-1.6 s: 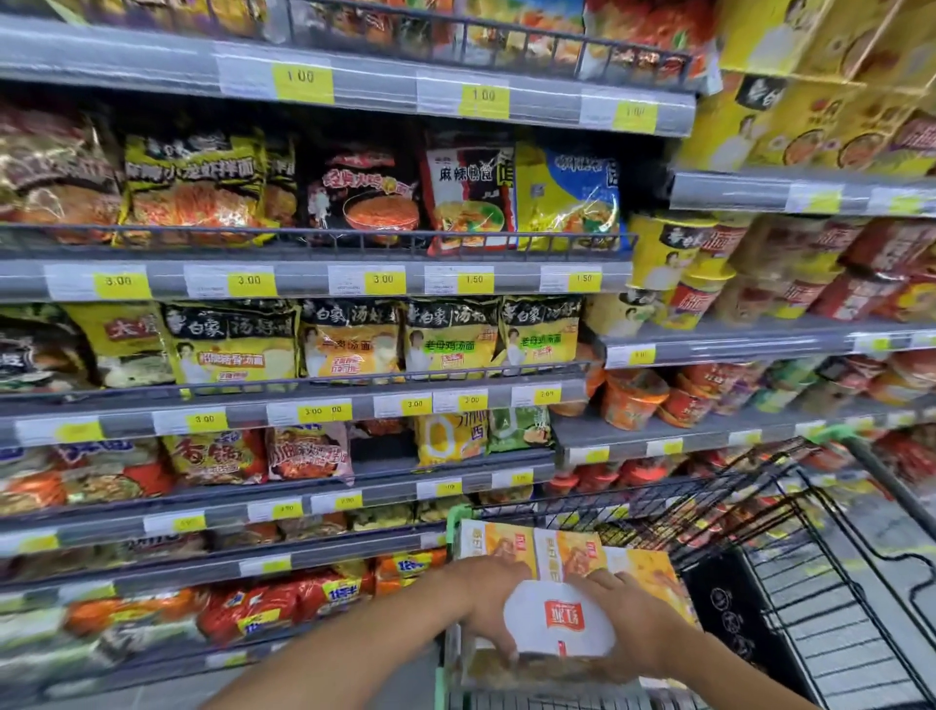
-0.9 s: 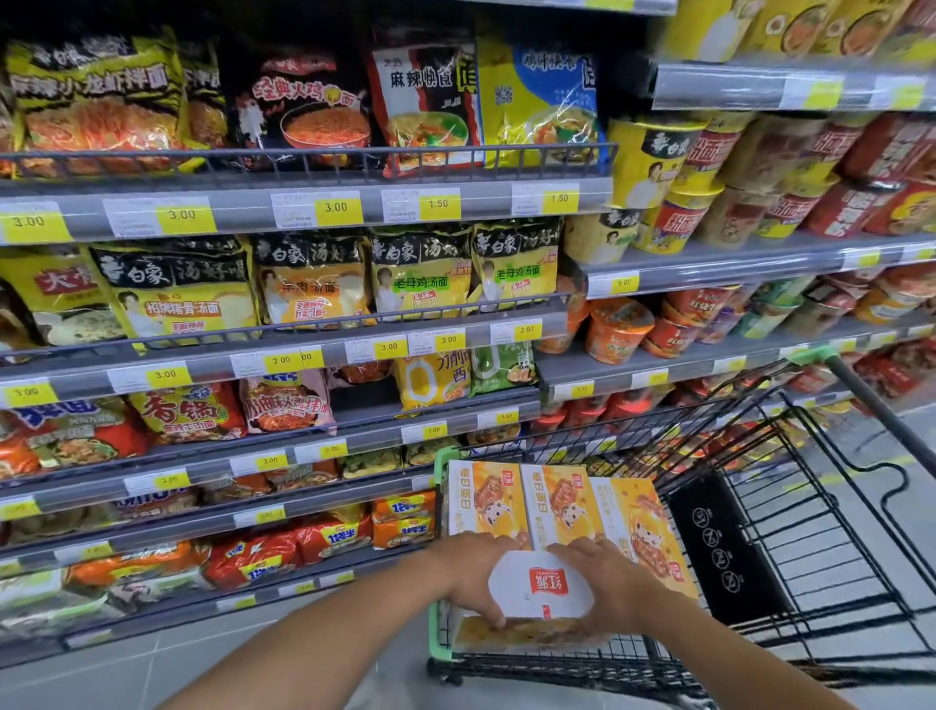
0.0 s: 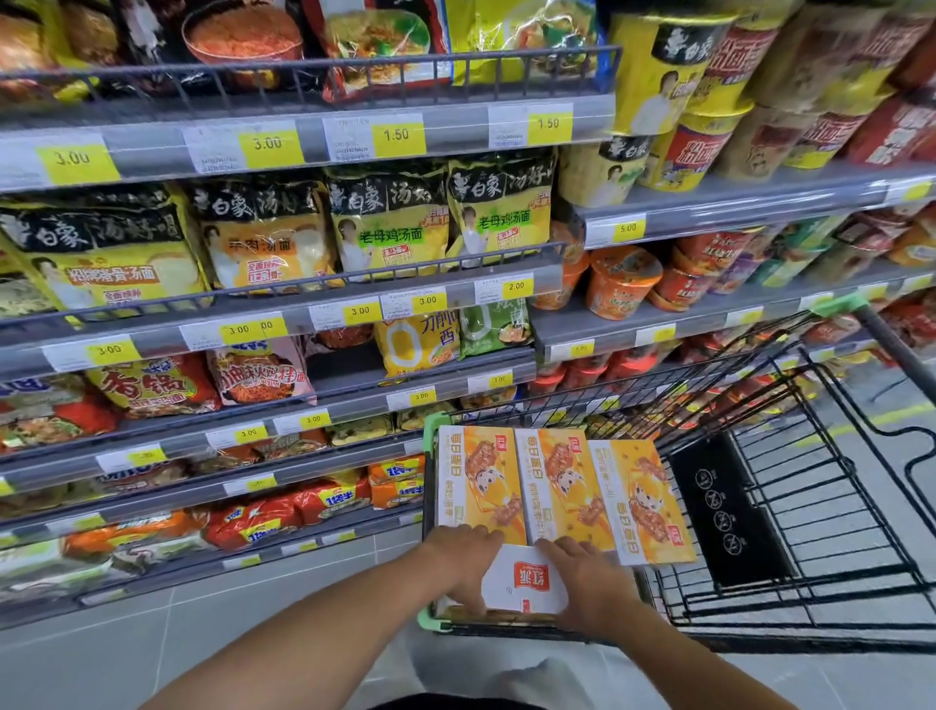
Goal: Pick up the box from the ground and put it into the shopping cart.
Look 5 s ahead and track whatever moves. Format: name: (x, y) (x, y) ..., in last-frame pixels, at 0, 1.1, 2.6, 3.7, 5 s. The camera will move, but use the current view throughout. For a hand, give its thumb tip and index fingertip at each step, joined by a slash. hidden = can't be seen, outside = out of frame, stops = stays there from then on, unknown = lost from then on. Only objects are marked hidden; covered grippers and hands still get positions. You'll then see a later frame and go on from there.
white-topped carton with red logo: (524, 583) (513, 538) hidden hidden hidden
left hand: (480, 607)/(498, 530) (447, 610)/(455, 599) outside outside outside
right hand: (542, 606)/(537, 533) (514, 608)/(506, 565) outside outside outside

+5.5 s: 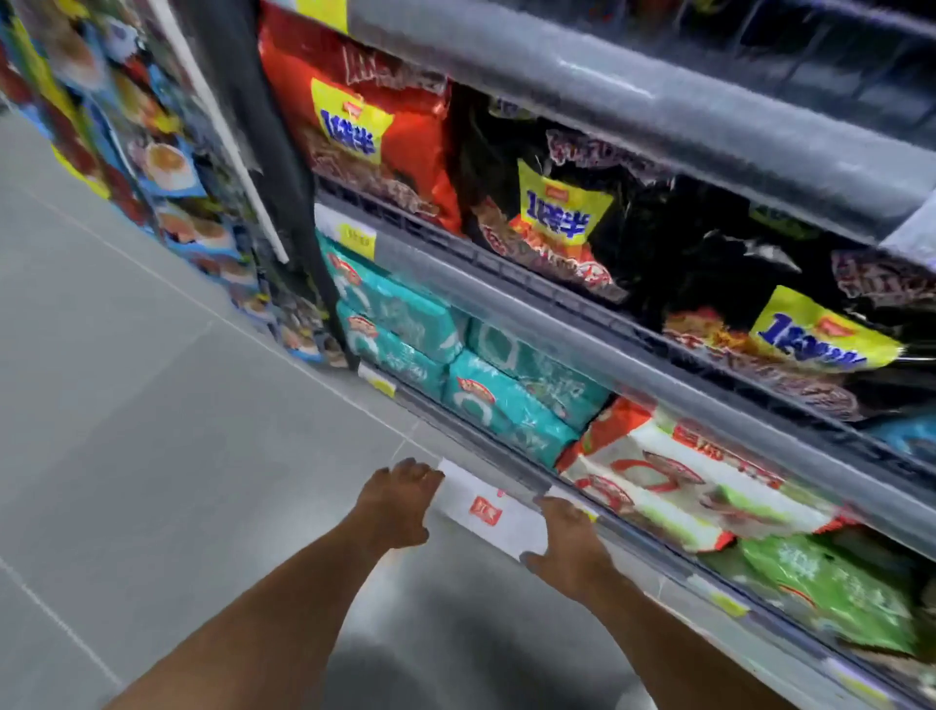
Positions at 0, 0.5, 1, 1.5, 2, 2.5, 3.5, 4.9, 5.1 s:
white-topped carton with red logo: (487, 512) (484, 514) (496, 496) (865, 684) hidden hidden hidden hidden hidden
left hand: (426, 527)/(438, 464) (445, 506)/(469, 461) (429, 511)/(456, 417) unknown
right hand: (518, 549)/(538, 493) (506, 551)/(521, 490) (565, 553)/(560, 443) unknown

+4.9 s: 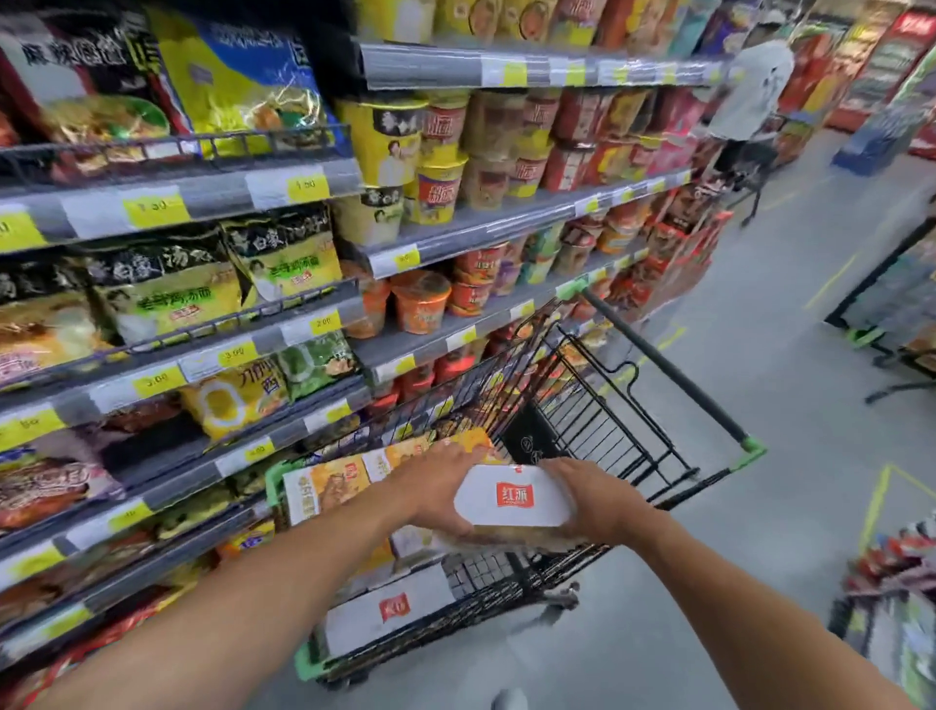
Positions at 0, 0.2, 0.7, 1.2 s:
white-topped carton with red logo: (512, 505) (533, 501) (532, 527) (513, 556)
left hand: (475, 530)/(480, 450) (508, 531)/(492, 466) (514, 562)/(487, 503) (487, 577)/(474, 535)
right hand: (545, 526)/(537, 458) (564, 520)/(545, 458) (560, 539)/(531, 491) (544, 557)/(517, 520)

